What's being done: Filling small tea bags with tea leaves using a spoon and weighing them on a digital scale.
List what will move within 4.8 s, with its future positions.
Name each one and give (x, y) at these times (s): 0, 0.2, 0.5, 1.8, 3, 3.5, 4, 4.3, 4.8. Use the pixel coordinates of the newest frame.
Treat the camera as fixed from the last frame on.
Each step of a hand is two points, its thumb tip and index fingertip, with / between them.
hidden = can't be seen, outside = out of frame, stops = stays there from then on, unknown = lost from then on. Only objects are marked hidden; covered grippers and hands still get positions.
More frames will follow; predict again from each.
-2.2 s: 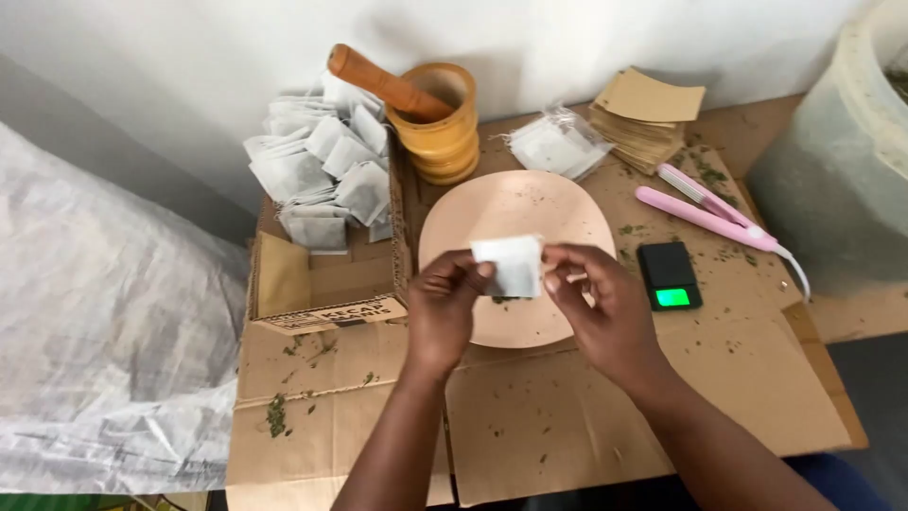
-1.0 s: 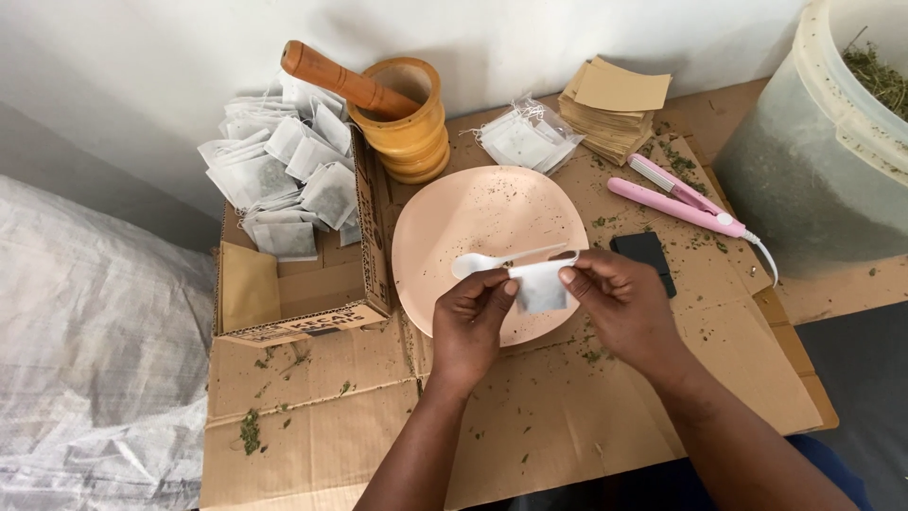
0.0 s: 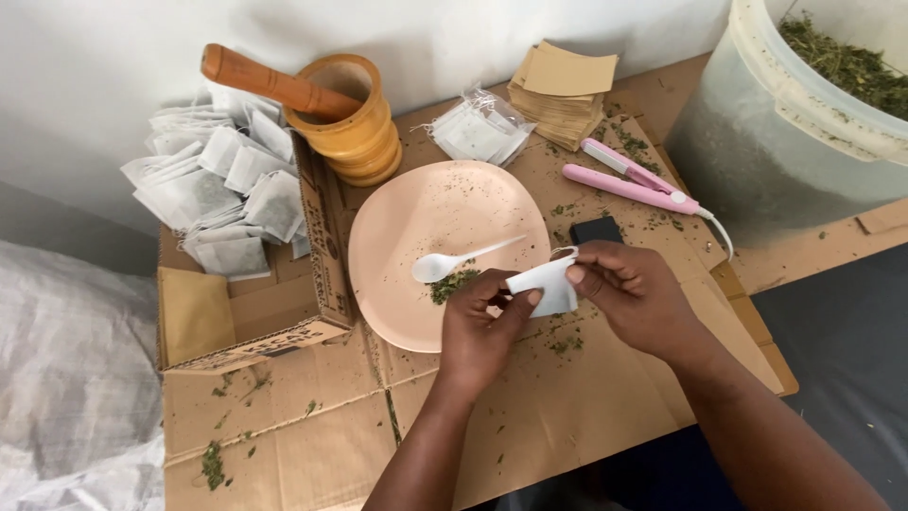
white drawstring tea bag: (546, 288) (514, 279) (510, 280) (566, 282) (596, 237) stops
left hand: (538, 293)/(535, 281) (509, 285)/(506, 279) (503, 288)/(500, 282) (562, 287)/(558, 281) (451, 354)/(451, 342) (437, 352)/(438, 340) stops
right hand: (574, 266)/(556, 258) (628, 244)/(613, 232) (654, 263)/(634, 258) (595, 275)/(585, 251) (635, 215)/(629, 207) stops

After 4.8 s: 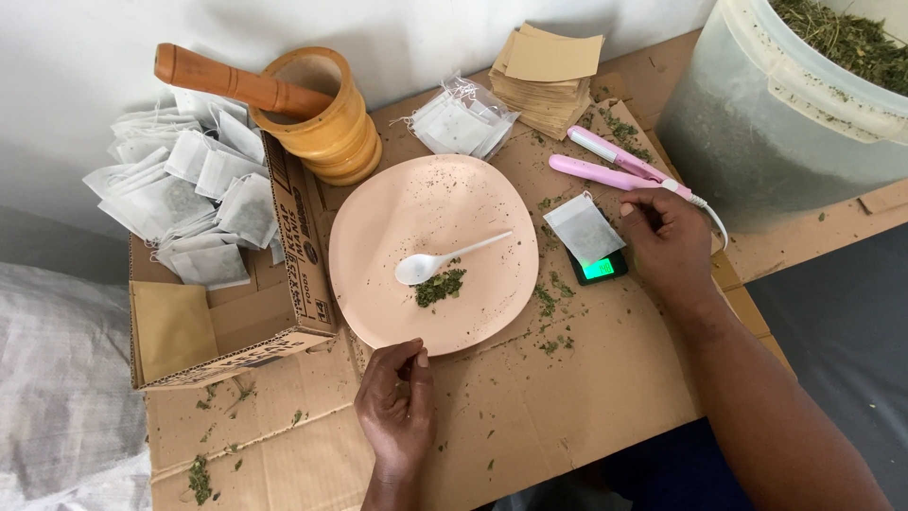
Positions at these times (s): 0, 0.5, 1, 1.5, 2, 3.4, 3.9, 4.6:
white drawstring tea bag: (583, 229) (583, 229) (583, 229) (581, 230) (576, 226) (515, 245) stops
left hand: (420, 358)/(421, 347) (421, 357)/(422, 346) (421, 357)/(423, 348) (423, 356)/(424, 346) (429, 353)/(430, 340) (510, 249)/(509, 250) stops
right hand: (627, 206)/(621, 199) (626, 207)/(621, 199) (625, 209)/(618, 202) (596, 199)/(572, 191) (590, 185)/(569, 185) (619, 231)/(591, 233) (617, 231)/(591, 233) (623, 244)/(609, 212)

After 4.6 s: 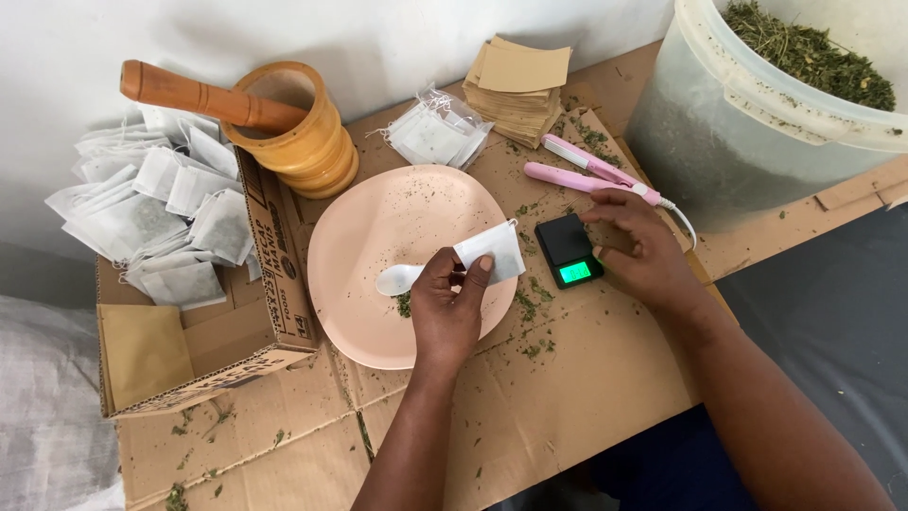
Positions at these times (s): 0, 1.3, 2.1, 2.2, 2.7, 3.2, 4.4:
white drawstring tea bag: (491, 253) (500, 254) (562, 228) stops
left hand: (485, 259)/(486, 262) (494, 261)/(492, 263) (505, 258)/(495, 235) (483, 281)/(474, 258) (380, 334)/(367, 317) (366, 333)/(357, 316) (373, 337)/(368, 320)
right hand: (596, 247)/(582, 218) (601, 253)/(582, 217) (577, 230)/(572, 187) (576, 229)/(572, 186) (585, 210)/(580, 186) (598, 208)/(591, 198) (591, 207)/(589, 194)

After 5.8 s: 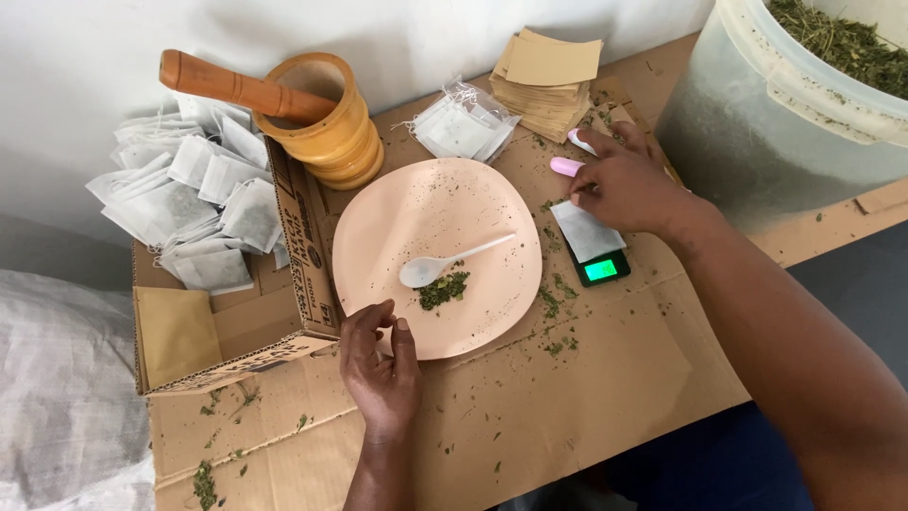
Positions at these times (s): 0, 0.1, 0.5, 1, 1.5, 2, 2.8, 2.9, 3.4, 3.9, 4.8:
white drawstring tea bag: (586, 229) (587, 229) (529, 222) (395, 266) (394, 270) (397, 269) (391, 266) (388, 260) stops
white plastic spoon: (443, 263) (443, 263) (443, 263) (443, 263) (443, 263) hidden hidden hidden hidden (454, 254) (443, 215)
left hand: (397, 323)/(392, 304) (398, 322)/(392, 305) (417, 319)/(404, 294) (410, 266)/(400, 258) (382, 270)/(392, 267) (376, 268)/(392, 274) (404, 273)/(379, 242) (420, 279)/(368, 239) (412, 278)/(378, 246) (398, 270)/(365, 244) (398, 274)/(371, 241)
right hand: (576, 200)/(568, 202) (578, 197)/(573, 202) (533, 201)/(525, 200) (404, 237)/(400, 233) (445, 243)/(440, 234) (424, 249)/(406, 233) (409, 254)/(405, 248) (404, 247)/(409, 245) (398, 242)/(410, 253) (463, 257)/(447, 246) (489, 204)/(476, 198)

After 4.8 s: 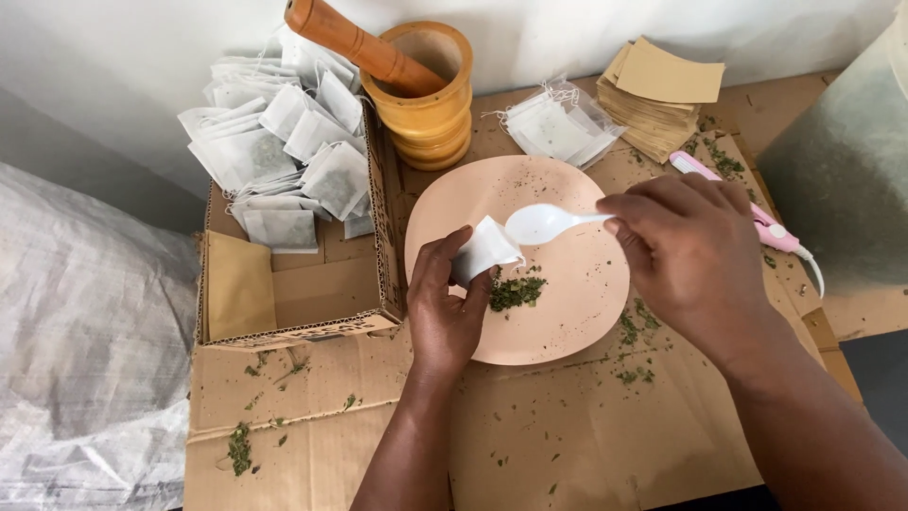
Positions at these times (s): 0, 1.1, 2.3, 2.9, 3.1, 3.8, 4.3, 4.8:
white drawstring tea bag: (485, 250) (513, 250) (504, 258) (504, 255) (502, 252) (507, 254) (495, 248) (479, 240)
white plastic spoon: (565, 220) (556, 244) (547, 259) (547, 255) (548, 250) (548, 255) (556, 242) (575, 229)
left hand: (487, 271)/(468, 232) (485, 267)/(474, 235) (475, 263)/(469, 232) (475, 262)/(467, 232) (471, 266)/(463, 237) (478, 264)/(474, 239) (467, 261)/(459, 233) (455, 259)/(442, 234)
right hand: (613, 217)/(601, 208) (591, 246)/(573, 240) (582, 255)/(563, 248) (582, 250)/(564, 242) (587, 249)/(571, 240) (580, 253)/(562, 245) (593, 246)/(579, 236) (613, 239)/(608, 226)

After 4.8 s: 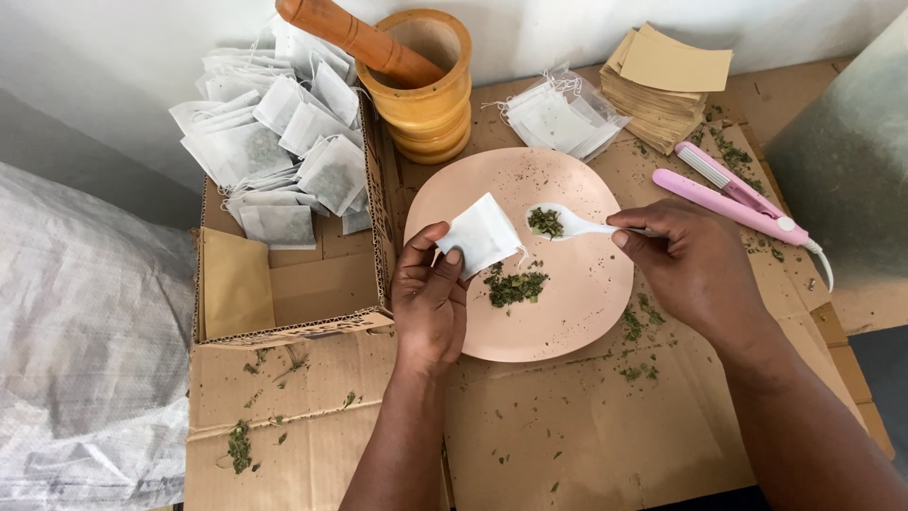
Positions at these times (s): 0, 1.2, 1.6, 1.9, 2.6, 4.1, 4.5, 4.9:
white drawstring tea bag: (480, 236) (464, 245) (477, 249) (493, 258) (502, 258) (593, 234) (712, 226) (731, 236)
white plastic spoon: (577, 224) (546, 248) (561, 259) stops
left hand: (454, 255)/(441, 230) (446, 253)/(448, 237) (449, 251)/(458, 243) (476, 260)/(483, 250) (489, 257)/(500, 253) (488, 263)/(490, 245) (482, 261)/(481, 243) (473, 261)/(472, 244)
right hand: (617, 234)/(612, 221) (587, 252)/(573, 242) (542, 253)/(534, 237) (521, 243)/(516, 241) (530, 246)/(526, 244) (622, 220)/(623, 209) (753, 217)/(755, 217) (770, 230)/(771, 227)

